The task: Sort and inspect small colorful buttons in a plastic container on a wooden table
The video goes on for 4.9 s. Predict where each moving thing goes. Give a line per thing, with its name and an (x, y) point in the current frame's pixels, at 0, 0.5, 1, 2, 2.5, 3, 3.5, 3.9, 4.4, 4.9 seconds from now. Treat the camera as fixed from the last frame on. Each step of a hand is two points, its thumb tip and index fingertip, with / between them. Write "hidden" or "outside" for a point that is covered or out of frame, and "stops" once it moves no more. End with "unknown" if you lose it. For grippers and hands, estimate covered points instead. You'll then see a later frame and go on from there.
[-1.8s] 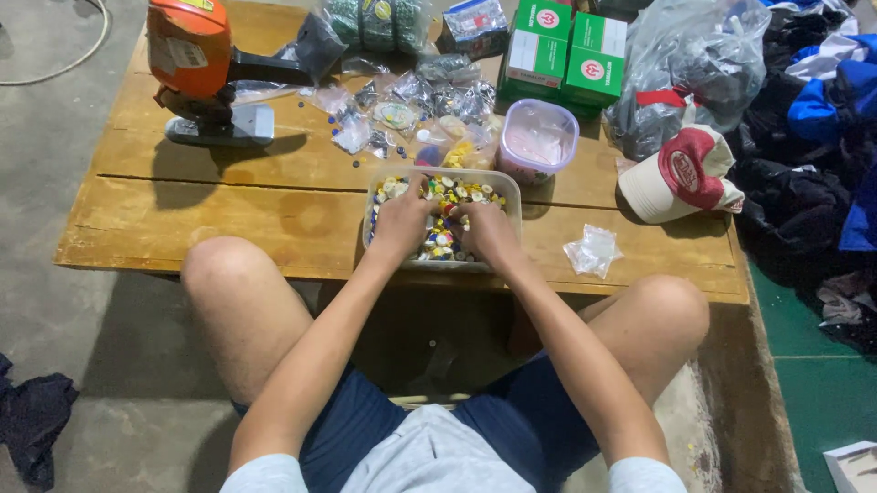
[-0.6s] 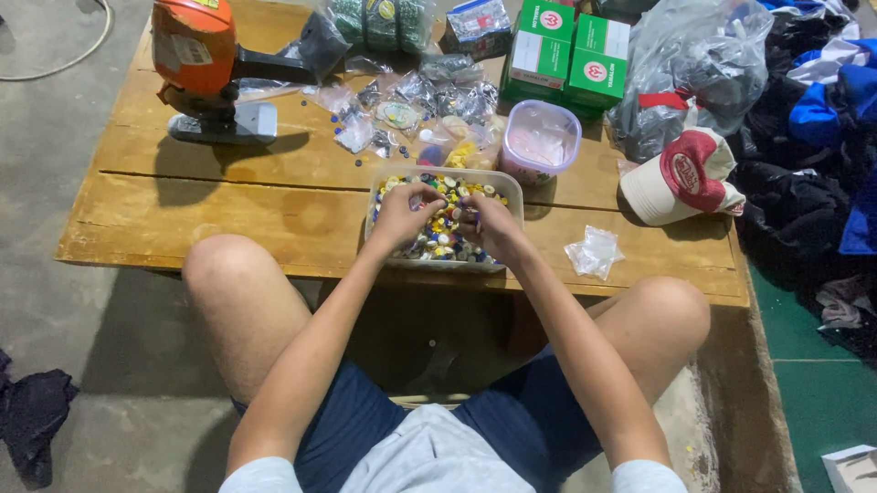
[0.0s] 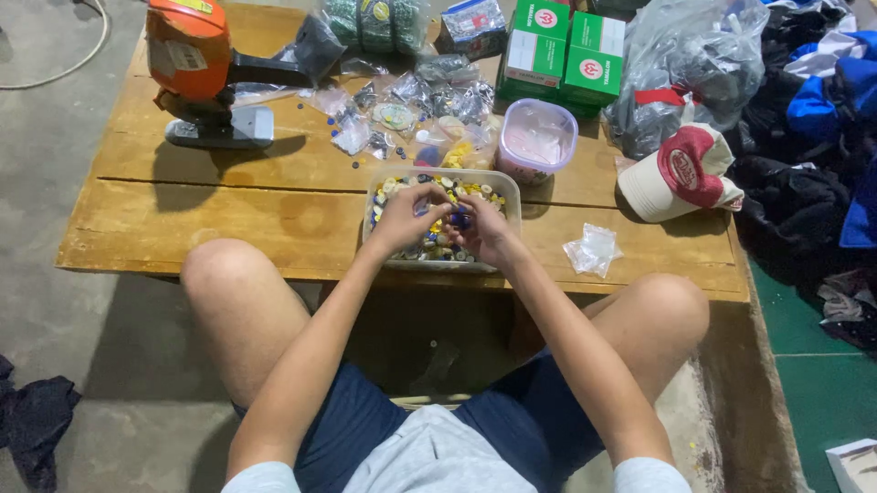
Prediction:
small clear bag of blue buttons: (422, 205) (412, 208) (416, 222) (414, 212) (418, 201) (435, 212) (434, 208) (435, 206) (439, 208) (440, 212)
handful of blue buttons: (460, 219) hidden hidden hidden hidden (468, 200) (451, 202) hidden hidden hidden
left hand: (450, 207)/(453, 200) (421, 209)/(427, 207) (425, 228)/(428, 225) (418, 163)/(419, 166) (447, 197)/(437, 209) (463, 223)/(451, 214) (460, 222)/(446, 203) (455, 217)/(440, 207) (451, 220)/(450, 197) (460, 221)/(453, 197)
right hand: (455, 195)/(445, 210) (448, 217)/(445, 213) (450, 204)/(450, 210) (471, 207)/(481, 232) (471, 219)/(459, 224) (478, 214)/(456, 188) (450, 202)/(439, 189) (453, 204)/(443, 189) (451, 198)/(449, 184) (455, 191)/(448, 186)

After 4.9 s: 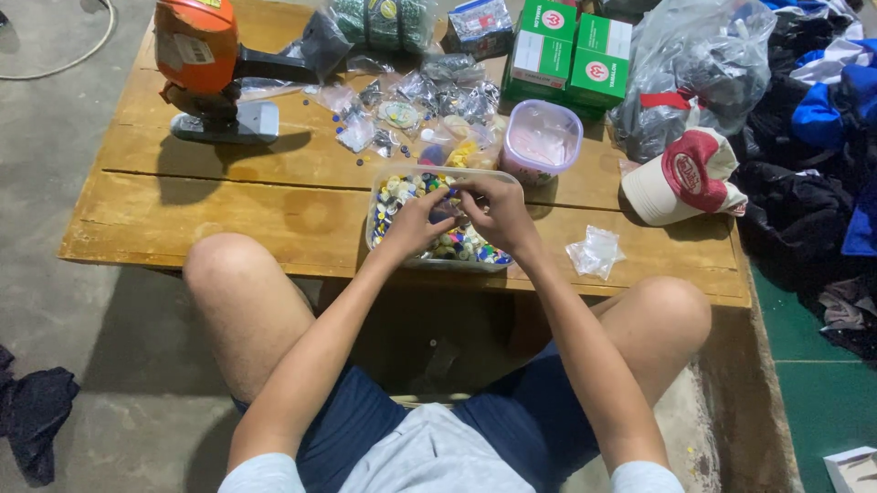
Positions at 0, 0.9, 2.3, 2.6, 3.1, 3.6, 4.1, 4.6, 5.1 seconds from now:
small clear bag of blue buttons: (444, 211) (446, 212) (447, 217) (443, 213) (433, 199) (416, 203) (405, 195) (441, 228) (430, 210)
left hand: (463, 221)/(457, 196) (459, 225)/(458, 191) (450, 231)/(467, 192) (455, 230)/(468, 194) (445, 205)/(451, 190) (433, 214)/(422, 198) (417, 207)/(408, 193) (446, 245)/(444, 219) (443, 219)/(446, 201)
right hand: (459, 190)/(453, 185) (460, 199)/(457, 192) (463, 227)/(458, 221) (459, 218)/(456, 214) (479, 198)/(482, 191) (480, 234)/(477, 233) (466, 211)/(448, 200) (459, 241)/(459, 234) (451, 215)/(451, 209)

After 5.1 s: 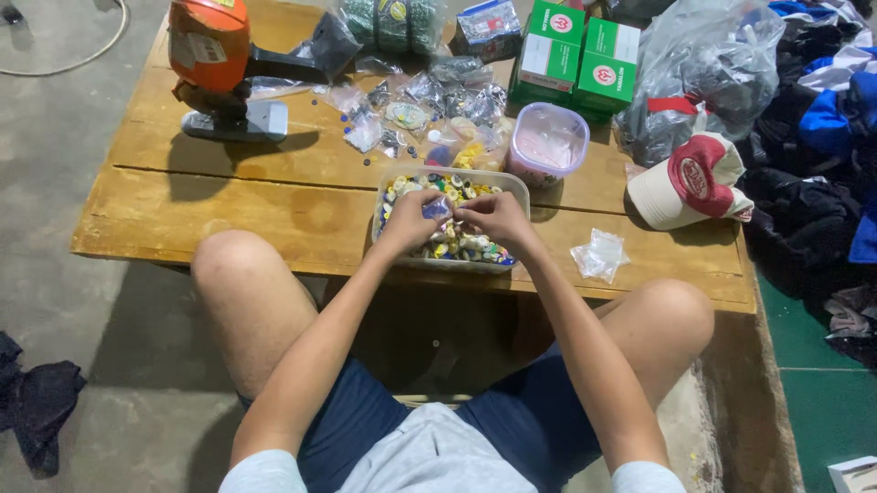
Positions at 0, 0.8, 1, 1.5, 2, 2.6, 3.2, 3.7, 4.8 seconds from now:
small clear bag of blue buttons: (436, 210) (430, 206) (436, 205) (427, 199) (423, 192) (415, 183) (432, 195) (435, 193) (448, 208)
left hand: (448, 219)/(452, 201) (447, 207)/(444, 201) (450, 207)/(448, 198) (446, 197)/(442, 202) (438, 195)/(439, 192) (433, 175)/(432, 179) (458, 199)/(459, 188) (457, 190)/(458, 183) (470, 225)/(464, 199)
right hand: (457, 215)/(457, 209) (471, 218)/(464, 217) (480, 212)/(469, 216) (481, 222)/(483, 219) (505, 230)/(500, 231) (513, 228)/(510, 235) (474, 206)/(469, 204) (471, 189)/(470, 185) (461, 204)/(451, 181)

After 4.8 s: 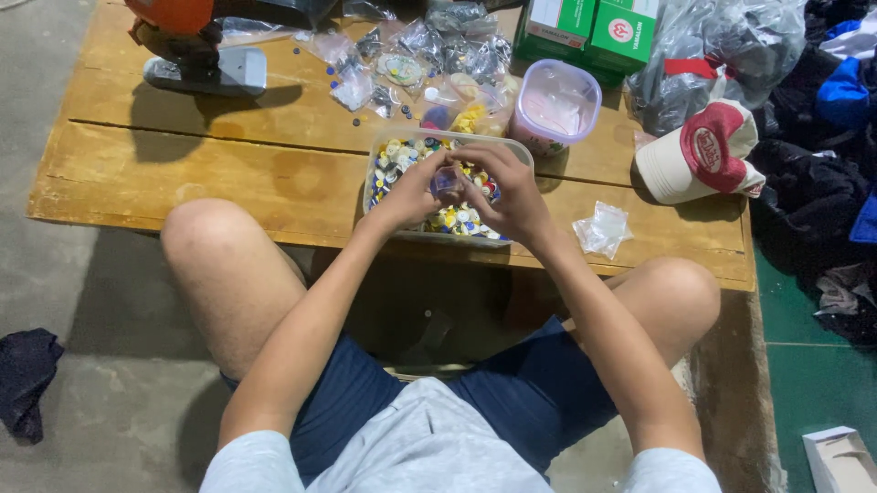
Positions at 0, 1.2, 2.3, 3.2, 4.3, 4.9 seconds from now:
small clear bag of blue buttons: (445, 182) (437, 111) stops
small clear zip bag: hidden (535, 96) (456, 170) (447, 170) (459, 141) (425, 164)
left hand: (468, 200)/(463, 171) (457, 188)/(445, 180) (459, 169)/(460, 186) (465, 191)/(467, 148) (422, 123)/(433, 136) (438, 149)/(445, 163)
right hand: (460, 179)/(450, 152) (530, 85)/(525, 84) (458, 185)/(460, 167) (475, 174)/(461, 168) (503, 134)/(494, 129) (466, 187)/(471, 172)

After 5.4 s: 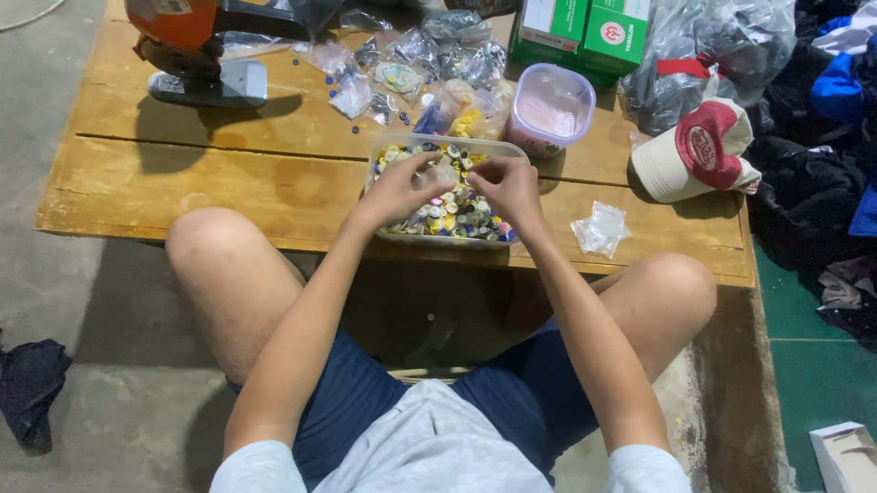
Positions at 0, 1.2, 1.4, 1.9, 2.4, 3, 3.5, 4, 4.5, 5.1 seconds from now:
small clear zip bag: (433, 175) (445, 170) (445, 170) (446, 168) (448, 164) (444, 163) (444, 154) (409, 146) (410, 154) (418, 148)
left hand: (453, 189)/(441, 157) (466, 192)/(455, 154) (465, 191)/(457, 151) (464, 189)/(459, 149) (470, 182)/(460, 142) (463, 181)/(457, 141) (462, 161)/(453, 138) (388, 121)/(410, 123) (423, 149)/(416, 141) (444, 155)/(437, 148)
right hand: (467, 179)/(468, 169) (467, 168)/(454, 153) (470, 167)/(455, 154) (475, 160)/(468, 142) (476, 156)/(474, 136) (469, 163)/(462, 151) (485, 145)/(481, 137) (477, 223)/(476, 204) (479, 197)/(478, 192) (475, 187)/(472, 178)

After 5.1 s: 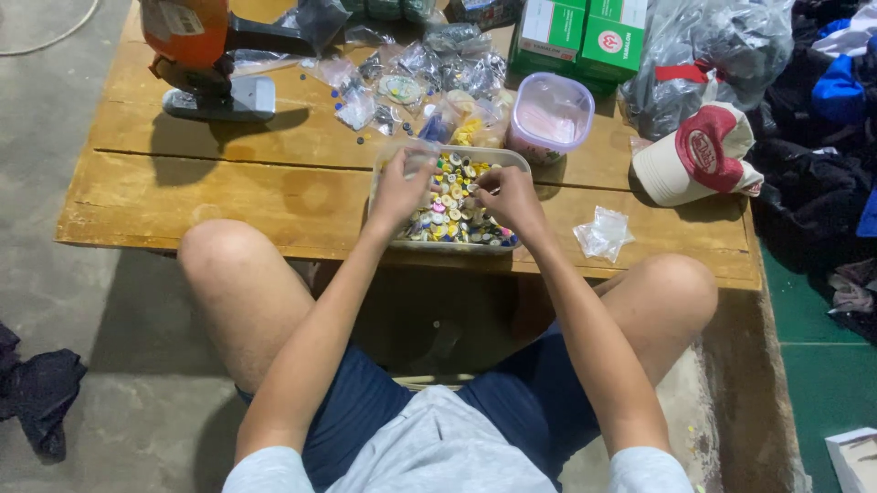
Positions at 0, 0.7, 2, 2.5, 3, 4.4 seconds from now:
small clear zip bag: (419, 159) (419, 161) (435, 173) (443, 181) stops
left hand: (444, 165)/(438, 158) (435, 168)/(422, 155) (455, 192)/(448, 170) (468, 197)/(459, 170) (464, 178)/(464, 170) (463, 182)/(456, 172)
right hand: (475, 195)/(473, 187) (472, 209)/(470, 203) (477, 221)/(473, 216) (460, 198)/(460, 184) (473, 176)/(472, 157) (474, 179)/(471, 160)

